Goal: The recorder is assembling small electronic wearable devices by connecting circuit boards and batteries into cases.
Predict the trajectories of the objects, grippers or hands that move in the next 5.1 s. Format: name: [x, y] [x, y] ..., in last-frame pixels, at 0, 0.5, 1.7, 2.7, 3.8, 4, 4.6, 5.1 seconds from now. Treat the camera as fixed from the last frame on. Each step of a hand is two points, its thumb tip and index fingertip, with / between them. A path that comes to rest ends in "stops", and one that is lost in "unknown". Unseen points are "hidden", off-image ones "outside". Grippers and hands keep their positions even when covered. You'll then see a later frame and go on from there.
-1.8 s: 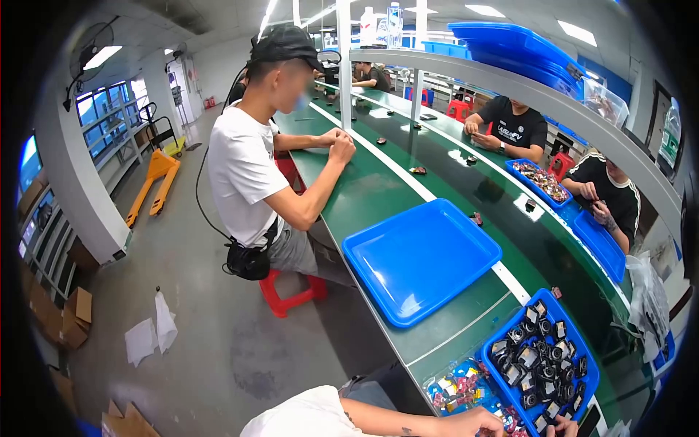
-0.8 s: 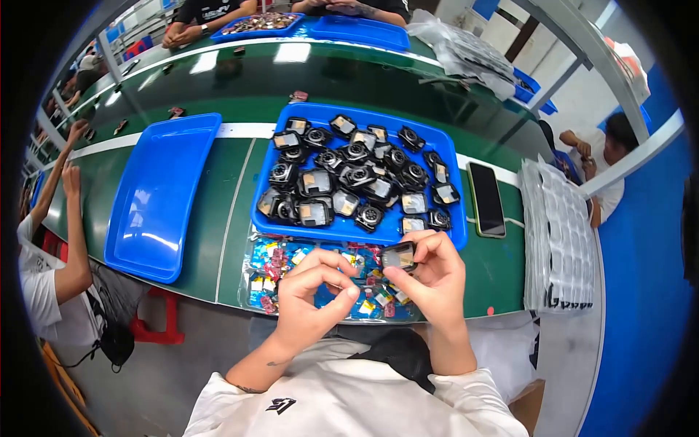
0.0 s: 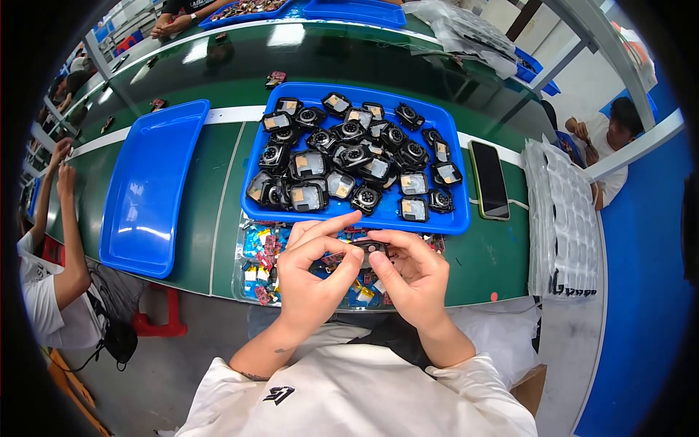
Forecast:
black smartwatch case: [370, 252] [372, 247] [397, 270] [391, 92] stops
red circuit board with battery: [349, 257] [360, 252] [369, 267] [391, 91] stops
left hand: [358, 255]/[358, 253] [362, 262]/[361, 247] [364, 269]/[361, 259] [330, 246]/[329, 234] [350, 283]/[340, 262] [350, 279]/[344, 263] [354, 279]/[363, 273] [341, 269]/[348, 257]
right hand: [372, 258]/[373, 233] [380, 249]/[385, 232] [389, 272]/[379, 263] [431, 114]/[431, 106] [370, 278]/[369, 260] [378, 266]/[382, 255] [372, 269]/[374, 259] [362, 290]/[378, 272]

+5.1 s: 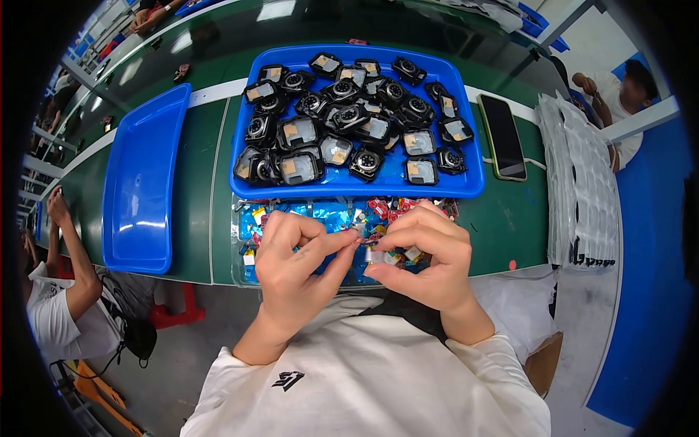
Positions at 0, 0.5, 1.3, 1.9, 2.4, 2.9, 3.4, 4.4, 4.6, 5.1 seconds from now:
black smartwatch case: [421, 172] [421, 172] [421, 172] [421, 172] [421, 172] [429, 169] [380, 225] [392, 231] [399, 234] [393, 245]
red circuit board with battery: [367, 240] [357, 255] [340, 262] [340, 271] [326, 282] [321, 285] [339, 258] [372, 250] [383, 254] [382, 252]
left hand: [343, 246]/[348, 233] [360, 260]/[358, 250] [360, 257]/[360, 251] [359, 268]/[360, 265] [356, 270]/[354, 269] [364, 267]/[361, 264] [368, 237]/[368, 236] [367, 243]/[362, 230] [373, 252]/[371, 240] [374, 246]/[361, 233]
right hand: [367, 269]/[383, 248] [385, 247]/[384, 236] [384, 254]/[379, 256] [386, 235]/[390, 236] [433, 164]/[425, 147] [435, 160]/[429, 142] [386, 227]/[387, 200] [396, 225]/[405, 208] [395, 229]/[411, 214] [387, 247]/[409, 235]

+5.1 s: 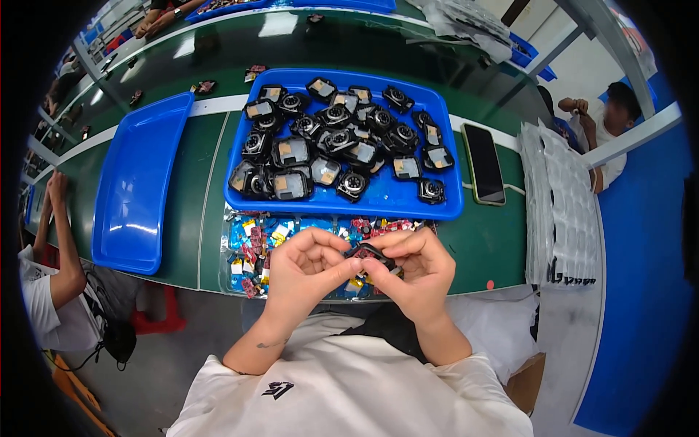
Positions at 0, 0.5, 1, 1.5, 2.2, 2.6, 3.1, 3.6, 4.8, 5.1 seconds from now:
black smartwatch case: [258, 69] [258, 69] [258, 69] [233, 79] [254, 58] hidden hidden hidden [242, 77] [242, 77]
red circuit board with battery: [255, 71] [255, 71] [255, 71] [230, 81] [251, 61] hidden hidden hidden [238, 79] [238, 79]
black smartwatch case: [374, 258] [373, 254] [440, 76] [472, 102] [464, 101] [457, 99] [457, 92] [440, 75] stops
red circuit board with battery: [363, 257] [356, 251] [435, 79] [468, 104] [460, 103] [452, 102] [456, 95] [440, 74] stops
red circuit board with battery: hidden hidden hidden hidden hidden hidden hidden [379, 228] [362, 79] [368, 60]
left hand: [355, 261]/[344, 249] [351, 268]/[347, 242] [298, 235]/[296, 210] [236, 80]/[224, 65] [259, 68]/[253, 49] [294, 66]/[296, 38] [305, 47]/[311, 32] [358, 90]/[377, 71] [349, 77]/[351, 82] [349, 79]/[351, 70]
right hand: [368, 262]/[389, 252] [386, 271]/[370, 251] [449, 66]/[444, 78] [478, 92]/[473, 101] [470, 93]/[465, 101] [463, 92]/[459, 99] [457, 87]/[457, 84] [395, 239]/[384, 227] [383, 91]/[372, 61] [387, 52]/[388, 42]

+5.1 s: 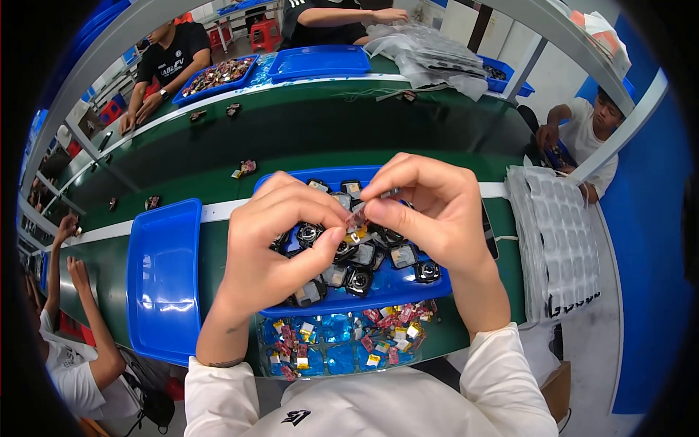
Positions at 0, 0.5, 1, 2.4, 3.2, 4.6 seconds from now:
red circuit board with battery: [353, 219] [344, 211] [311, 204] [431, 329] [391, 282] [302, 202]
left hand: [340, 234]/[340, 228] [340, 228]/[327, 221] [344, 212]/[343, 208] [420, 332]/[419, 323] [395, 274]/[394, 271] [328, 195]/[326, 192]
right hand: [367, 211]/[366, 201] [363, 207]/[357, 190] [377, 209]/[365, 192] [469, 326]/[484, 312] [396, 306]/[403, 293] [343, 204]/[337, 181]

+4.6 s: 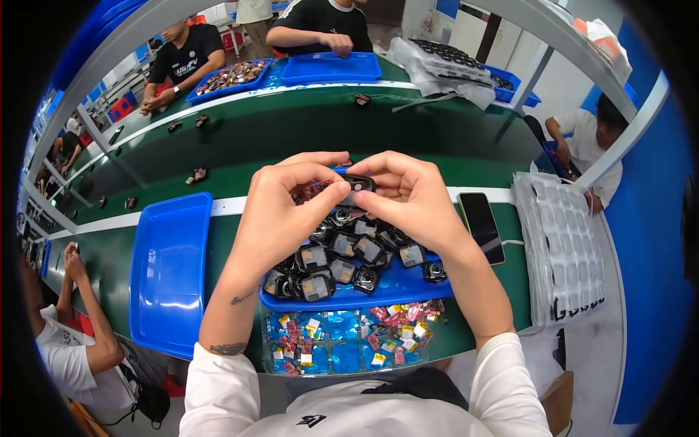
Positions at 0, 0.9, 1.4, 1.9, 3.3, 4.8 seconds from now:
red circuit board with battery: [319, 189] [358, 176] [368, 183] [369, 176] [404, 169] [404, 169]
black smartwatch case: [358, 186] [373, 179] [383, 181] [374, 174] [406, 171] [406, 171]
left hand: [343, 185]/[341, 184] [357, 183]/[356, 175] [360, 191]/[361, 185] [359, 183]/[344, 173] [309, 127]/[318, 147] [364, 208]/[358, 209]
right hand: [358, 195]/[352, 174] [378, 173]/[376, 164] [380, 176]/[382, 164] [376, 180]/[379, 168] [312, 340]/[296, 330] [399, 201]/[393, 195]

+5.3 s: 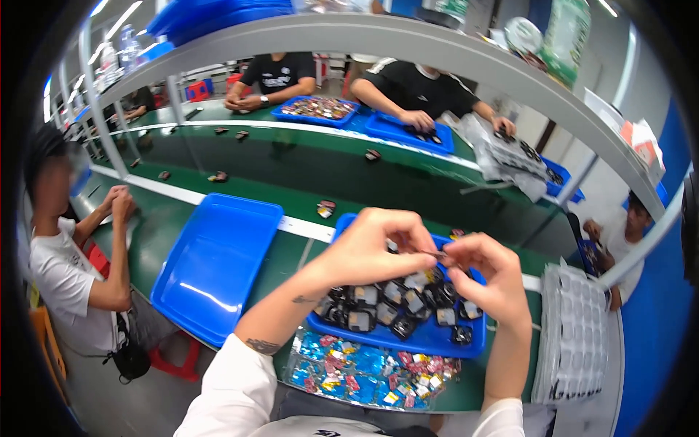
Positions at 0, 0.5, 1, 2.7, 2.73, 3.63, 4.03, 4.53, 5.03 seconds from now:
red circuit board with battery: [437, 256] [415, 244] [415, 240] [417, 242] [417, 242] [445, 247] [441, 242] [445, 245] [506, 247]
black smartwatch case: hidden hidden hidden [436, 244] [436, 244] [458, 247] [447, 243] [449, 244] [509, 244]
left hand: [432, 261]/[424, 255] [435, 255]/[430, 252] [436, 249]/[435, 245] [424, 241]/[423, 240] [424, 241]/[423, 239] [437, 249]/[434, 245] [433, 243]/[419, 236] [439, 246]/[429, 242] [427, 207]/[418, 210]
right hand: [452, 272]/[451, 249] [452, 258]/[453, 242] [463, 248]/[465, 228] [436, 249]/[438, 228] [436, 249]/[437, 228] [455, 240]/[464, 235] [449, 245]/[455, 237] [453, 245]/[451, 229] [511, 237]/[512, 236]

